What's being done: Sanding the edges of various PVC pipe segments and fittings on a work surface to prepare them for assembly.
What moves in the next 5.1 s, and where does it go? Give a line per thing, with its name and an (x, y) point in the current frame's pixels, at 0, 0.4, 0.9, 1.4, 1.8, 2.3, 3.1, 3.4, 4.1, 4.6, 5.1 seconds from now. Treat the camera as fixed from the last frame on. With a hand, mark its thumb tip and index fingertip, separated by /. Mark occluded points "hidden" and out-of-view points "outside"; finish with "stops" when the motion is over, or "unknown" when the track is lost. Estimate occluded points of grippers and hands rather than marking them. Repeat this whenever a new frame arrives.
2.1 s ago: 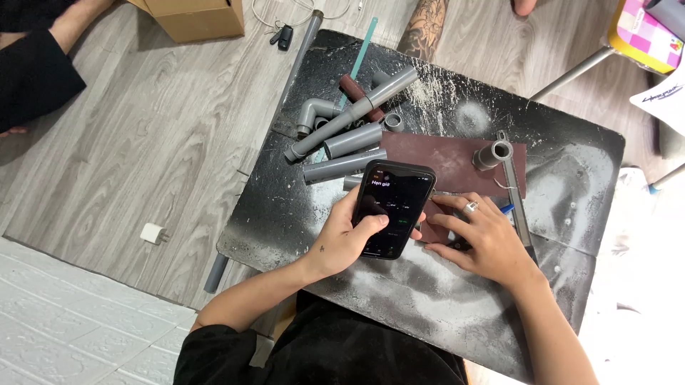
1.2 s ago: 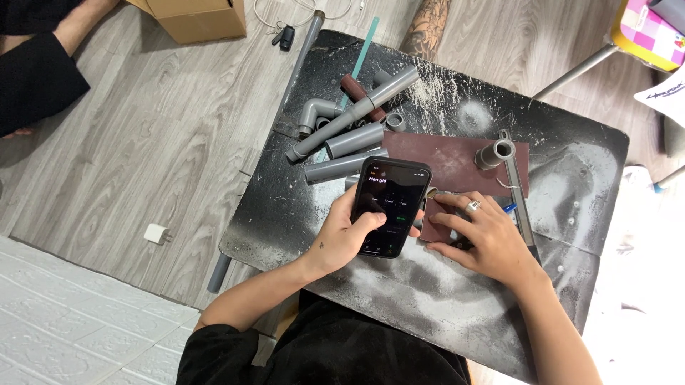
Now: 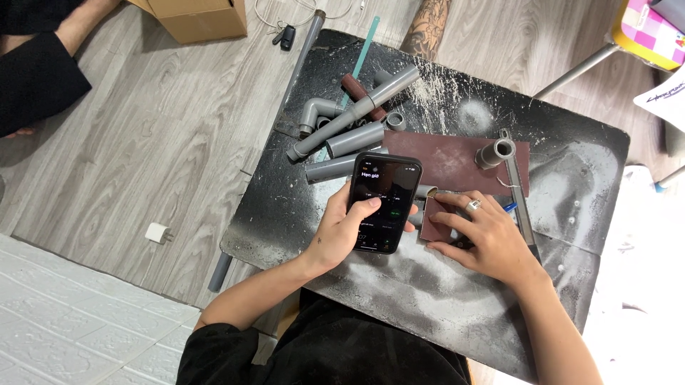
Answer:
black smartphone: (383, 203) (379, 202) (315, 197) (172, 203) (206, 203) (226, 193) stops
small folded maroon sandpaper: (438, 220) (438, 219) (441, 219) (442, 227) (443, 219) (442, 216) (447, 210) (453, 207) (436, 217) (456, 201) (437, 215)
gray PVC pipe with notched end: (415, 219) (415, 219) (415, 219) (415, 219) (415, 219) (415, 219) (422, 191) (422, 194) (414, 195) stops
left hand: (380, 198)/(394, 193) (399, 220)/(393, 196) (269, 160)/(329, 148) (140, 191)/(160, 170) (173, 183)/(183, 193) (128, 139)/(127, 127) (424, 199)/(420, 179) (424, 206)/(427, 187) (424, 201)/(431, 180) stops
right hand: (428, 240)/(435, 218) (427, 239)/(435, 219) (431, 240)/(437, 219) (429, 245)/(437, 225) (430, 240)/(437, 220) (430, 236)/(435, 214) (434, 230)/(441, 209) (439, 226)/(445, 205) (430, 229)/(429, 216) (447, 217)/(448, 198) (435, 226)/(433, 214)

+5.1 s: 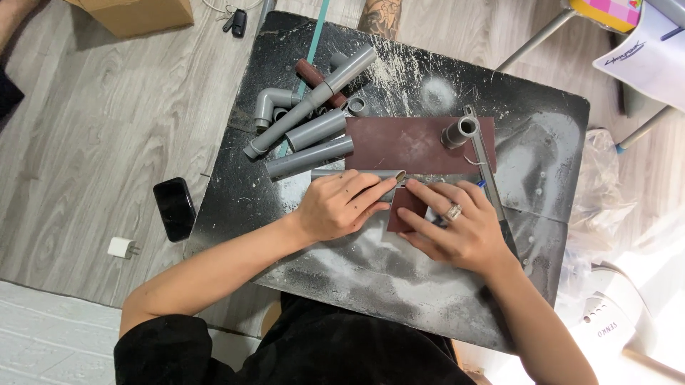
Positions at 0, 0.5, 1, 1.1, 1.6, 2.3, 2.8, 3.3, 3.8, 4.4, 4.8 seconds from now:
small folded maroon sandpaper: (407, 211) (448, 182) (417, 208) (404, 219) (425, 196) (423, 200) (416, 215) (456, 192) (429, 195) (409, 213) (430, 196)
left hand: (390, 200)/(397, 177) (389, 202)/(395, 179) (388, 200)/(395, 183) (387, 199)/(396, 184) (385, 200)/(395, 188) (387, 203)/(398, 191) (389, 203)/(401, 192) (387, 198)/(399, 187) (387, 201)/(398, 189) (386, 197)/(398, 185) (387, 205)/(398, 191)
right hand: (405, 223)/(403, 210) (436, 198)/(438, 174) (407, 225)/(408, 207) (398, 232)/(394, 217) (416, 214)/(413, 196) (412, 219)/(409, 202) (408, 229)/(402, 216) (439, 220)/(453, 180) (415, 210)/(412, 192) (399, 230)/(392, 212) (414, 220)/(414, 193)

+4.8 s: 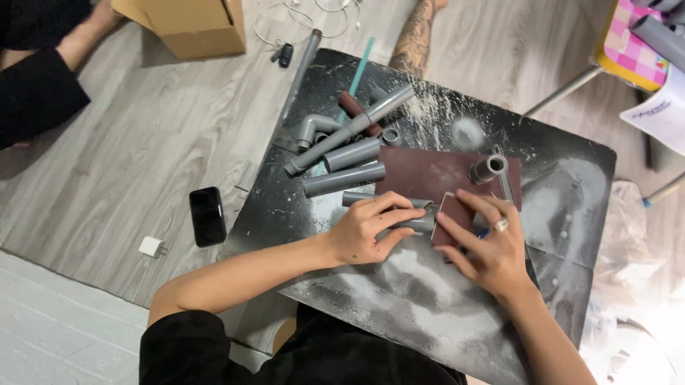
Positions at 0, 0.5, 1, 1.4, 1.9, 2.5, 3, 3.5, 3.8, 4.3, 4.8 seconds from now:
small folded maroon sandpaper: (453, 221) (470, 206) (454, 211) (469, 218) (446, 222) (446, 229) (441, 229) (448, 232) (461, 223) (461, 230) (471, 222)
gray PVC pipe with notched end: (409, 222) (395, 221) (400, 221) (415, 224) (405, 227) (405, 232) (407, 232) (411, 225) (423, 224) (429, 228) (433, 224)
left hand: (412, 226)/(423, 213) (384, 229)/(393, 212) (389, 231)/(398, 211) (403, 231)/(413, 213) (409, 240)/(413, 219) (410, 239)/(419, 226) (411, 235)/(424, 220) (419, 227)/(432, 221) (432, 227)/(438, 219) (440, 232)/(445, 224) (442, 231)/(445, 221)
right hand: (435, 243)/(437, 217) (459, 228)/(468, 196) (444, 236)/(458, 196) (451, 246)/(475, 213) (437, 251)/(444, 227) (444, 243)/(442, 221) (440, 244)/(436, 218) (433, 251)/(443, 224) (445, 230)/(448, 206) (447, 231)/(454, 215) (456, 227)/(454, 212)

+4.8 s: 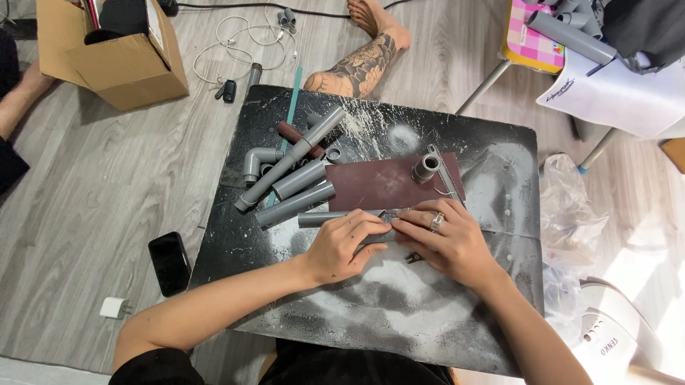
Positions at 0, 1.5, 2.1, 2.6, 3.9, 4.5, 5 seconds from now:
small folded maroon sandpaper: (411, 228) (406, 229) (419, 229) (448, 196) (414, 229) (410, 224) (402, 229)
gray PVC pipe with notched end: (380, 235) (374, 233) (380, 231) (382, 217) (378, 220) (373, 221) (370, 222)
left hand: (388, 241)/(390, 230) (388, 233)/(387, 223) (385, 237)/(386, 219) (384, 227)/(379, 207) (375, 224)/(387, 210) stops
right hand: (399, 234)/(394, 221) (401, 233)/(394, 212) (403, 236)/(407, 199) (436, 210)/(452, 170) (398, 247)/(405, 226) (401, 236)/(408, 221) (392, 240)/(398, 229)

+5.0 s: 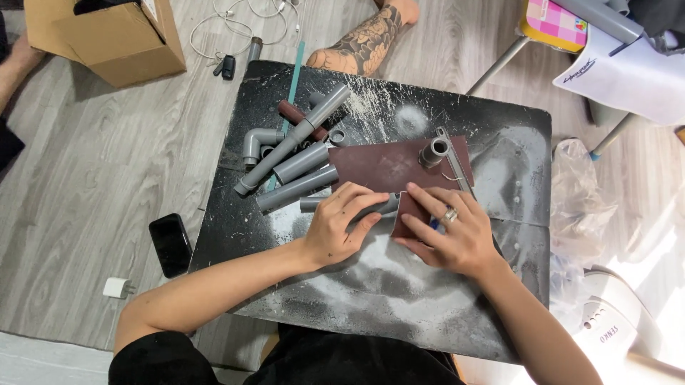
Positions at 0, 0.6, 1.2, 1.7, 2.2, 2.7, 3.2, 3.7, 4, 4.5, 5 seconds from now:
small folded maroon sandpaper: (410, 217) (408, 212) (426, 199) (421, 204) (413, 211) (459, 198) (428, 219) (421, 206) (425, 205) (423, 208) (414, 220)
gray PVC pipe with notched end: (377, 209) (375, 208) (378, 204) (377, 209) (376, 209) (387, 202) (385, 209) (382, 211) (384, 211) (380, 216) (374, 228)
left hand: (380, 210)/(391, 195) (380, 210)/(390, 196) (384, 209)/(378, 191) (385, 213)/(380, 196) (387, 214)/(381, 198) (383, 209)/(379, 191) (387, 212)/(392, 199) (382, 213)/(393, 202) (384, 212)/(394, 206) (384, 219)/(395, 214) (380, 225)/(388, 214)
right hand: (399, 228)/(406, 216) (398, 225)/(396, 209) (411, 212)/(414, 193) (408, 220)/(409, 198) (405, 226)/(400, 208) (437, 219)/(452, 176) (414, 239)/(416, 209) (407, 223)/(409, 199) (412, 225)/(409, 201) (412, 229)/(406, 202) (408, 241)/(400, 222)

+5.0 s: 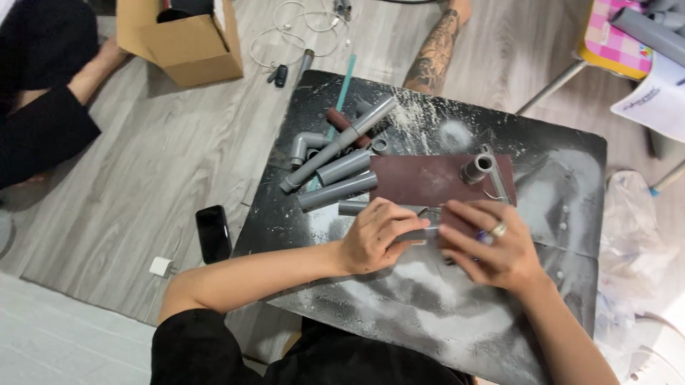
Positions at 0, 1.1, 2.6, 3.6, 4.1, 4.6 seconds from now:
small folded maroon sandpaper: (455, 229) (451, 233) (450, 232) (466, 223) (452, 240) (479, 219)
gray PVC pipe with notched end: (414, 232) (410, 237) (410, 228) (421, 230) (422, 226) (432, 227)
left hand: (420, 230)/(430, 220) (422, 238)/(424, 235) (419, 223)/(434, 212) (423, 231)/(435, 214) (425, 227)/(439, 210) (431, 229)/(441, 210)
right hand: (447, 249)/(440, 229) (443, 255)/(432, 234) (439, 255)/(424, 225) (459, 249)/(446, 204) (442, 268)/(425, 227) (468, 244)/(456, 200)

